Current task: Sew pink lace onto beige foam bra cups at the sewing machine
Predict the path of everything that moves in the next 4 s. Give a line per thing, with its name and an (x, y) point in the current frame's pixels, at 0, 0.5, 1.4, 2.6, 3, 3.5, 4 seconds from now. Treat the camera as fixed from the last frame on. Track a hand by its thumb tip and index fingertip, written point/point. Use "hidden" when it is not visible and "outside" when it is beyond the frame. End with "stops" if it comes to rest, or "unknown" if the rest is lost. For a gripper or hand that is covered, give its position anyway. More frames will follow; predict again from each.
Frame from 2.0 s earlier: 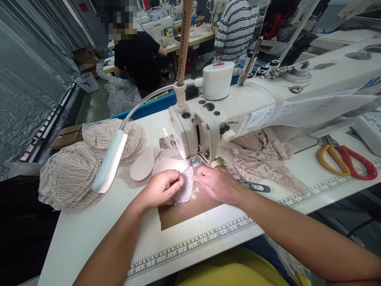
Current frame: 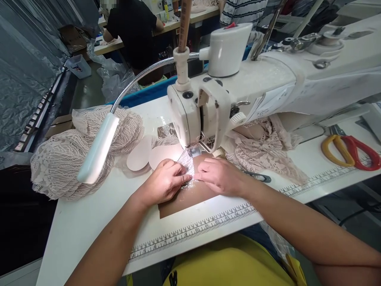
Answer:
beige foam bra cup with pink lace: (175, 160) (175, 159) (171, 153) (183, 181) (189, 179) (188, 175) (185, 171)
left hand: (184, 181)/(195, 178) (185, 181)/(196, 177) (185, 169)/(192, 162) (188, 174)/(188, 166) (190, 180)/(194, 164) (187, 177)/(194, 162) (186, 173)/(193, 160)
right hand: (202, 176)/(195, 179) (201, 177)/(196, 179) (203, 168)/(195, 166) (202, 162)/(197, 163) (204, 164)/(195, 162) (203, 166)/(197, 168) (205, 169)/(199, 171)

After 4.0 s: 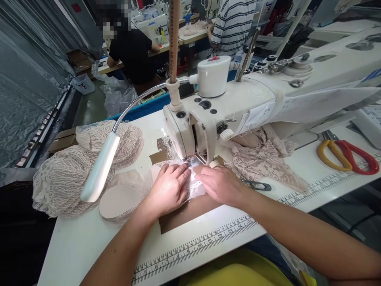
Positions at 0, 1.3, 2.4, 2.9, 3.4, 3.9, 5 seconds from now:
beige foam bra cup with pink lace: (185, 183) (166, 173) (152, 169) (186, 218) (177, 217) (182, 233) (184, 248)
small dark metal thread snips: (257, 186) (257, 186) (257, 186) (238, 186) (239, 175) (231, 192) (191, 204)
left hand: (186, 184)/(192, 171) (183, 180)/(191, 173) (178, 173)/(177, 162) (189, 239)/(197, 215) (173, 192)/(170, 189) (181, 203)/(185, 201) (188, 213)/(174, 219)
right hand: (204, 179)/(199, 182) (204, 181)/(198, 181) (197, 178)/(189, 173) (249, 188)/(238, 183) (255, 183)/(237, 170) (239, 201)/(221, 183) (190, 205)/(187, 204)

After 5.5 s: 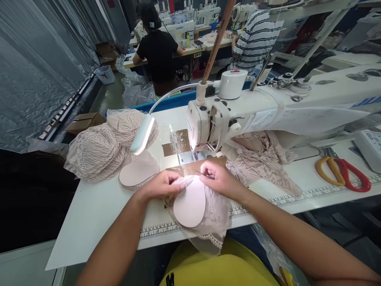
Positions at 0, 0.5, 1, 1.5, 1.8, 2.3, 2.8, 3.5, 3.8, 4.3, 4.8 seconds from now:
beige foam bra cup with pink lace: (195, 207) (189, 182) (196, 185) (190, 177) (188, 176) (186, 172) (184, 167) (202, 214) (198, 218) (203, 216) (202, 215)
small dark metal thread snips: (207, 176) (206, 170) (203, 171) (205, 170) (204, 171) (203, 172) (203, 172) (202, 176) (205, 179) (204, 177) (200, 182)
left hand: (186, 186)/(177, 190) (182, 157)/(184, 153) (196, 174)/(195, 160) (189, 169)/(196, 158) (193, 170)/(200, 163) (192, 168)/(199, 162) (189, 164)/(195, 157) (197, 206)/(202, 186) (184, 195)/(186, 184) (196, 183)/(197, 188) (196, 187)/(196, 192)
right hand: (201, 178)/(206, 178) (207, 172)/(200, 169) (206, 170)/(200, 167) (207, 171)/(199, 166) (207, 171)/(201, 168) (206, 171)/(198, 166) (205, 171)/(199, 168) (199, 178)/(190, 166) (199, 183)/(189, 171) (204, 177)/(194, 173) (198, 185)/(190, 185)

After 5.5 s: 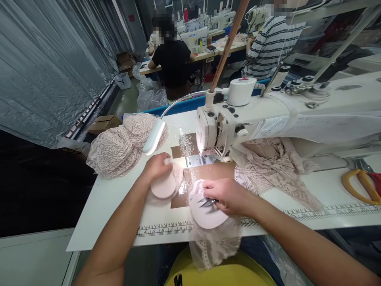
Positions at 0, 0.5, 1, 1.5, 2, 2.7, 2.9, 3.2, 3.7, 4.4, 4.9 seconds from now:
beige foam bra cup with pink lace: (211, 214) (218, 212) stops
beige foam bra cup with pink lace: (166, 183) (175, 197) (181, 209) (183, 209) (184, 212) (186, 214) (187, 215) (179, 207) (183, 209) stops
small dark metal thread snips: (208, 202) (196, 177) (197, 176) (198, 177) (196, 178) (196, 176) (193, 181) (195, 180) stops
left hand: (174, 165)/(173, 159) (180, 172)/(179, 175) (188, 183)/(185, 184) (189, 182)/(188, 185) (190, 183)/(186, 188) (193, 186)/(189, 190) (191, 187)/(190, 191) (176, 179)/(177, 181) (189, 182)/(190, 183) (190, 182)/(187, 186) (190, 184)/(187, 187)
right hand: (218, 199)/(214, 203) (190, 183)/(194, 184) (190, 180)/(188, 182) (193, 180)/(189, 176) (192, 180)/(190, 182) (191, 179)/(190, 178) (188, 187)/(186, 182) (191, 182)/(196, 187) (190, 179)/(193, 183) (192, 180)/(188, 179) (191, 181)/(187, 179)

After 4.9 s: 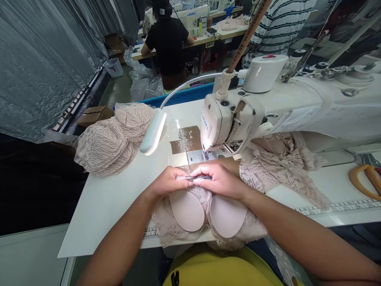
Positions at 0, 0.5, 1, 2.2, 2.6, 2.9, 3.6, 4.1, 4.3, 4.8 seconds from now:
beige foam bra cup with pink lace: (186, 211) (187, 211) (187, 212) (176, 204) (177, 204) (179, 206) (181, 209) (185, 208) (185, 205) (184, 203)
left hand: (194, 184)/(190, 187) (195, 184)/(190, 188) (195, 185)/(188, 188) (188, 180)/(186, 180) (191, 179)/(191, 181) (192, 181)/(190, 183) (195, 184)/(186, 189) (192, 184)/(193, 184) (182, 180)/(178, 185) (191, 182)/(188, 181)
right hand: (195, 181)/(190, 179) (195, 176)/(191, 177) (195, 180)/(193, 181) (194, 179)/(197, 184) (196, 177)/(189, 173) (194, 180)/(190, 177) (193, 180)/(193, 181) (193, 180)/(192, 181) (195, 178)/(197, 182) (196, 177)/(197, 181)

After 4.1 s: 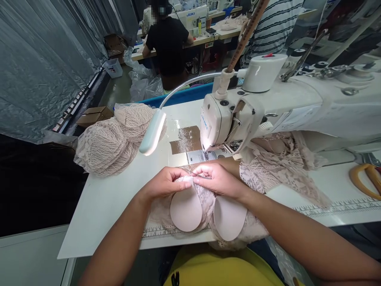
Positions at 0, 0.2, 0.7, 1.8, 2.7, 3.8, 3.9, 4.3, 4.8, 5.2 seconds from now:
left hand: (192, 184)/(192, 184) (182, 180)/(177, 185) (191, 183)/(187, 181) (191, 180)/(194, 182) (192, 183)/(187, 190) (196, 189)/(185, 194) (196, 188)/(188, 193) (194, 183)/(189, 192) (179, 164)/(180, 169) (176, 162)/(176, 157)
right hand: (193, 180)/(191, 181) (195, 179)/(197, 182) (196, 177)/(197, 181) (195, 177)/(193, 175) (196, 182)/(193, 180) (196, 184)/(192, 184) (196, 182)/(192, 181) (194, 188)/(198, 187) (200, 184)/(205, 187) (199, 181)/(199, 181)

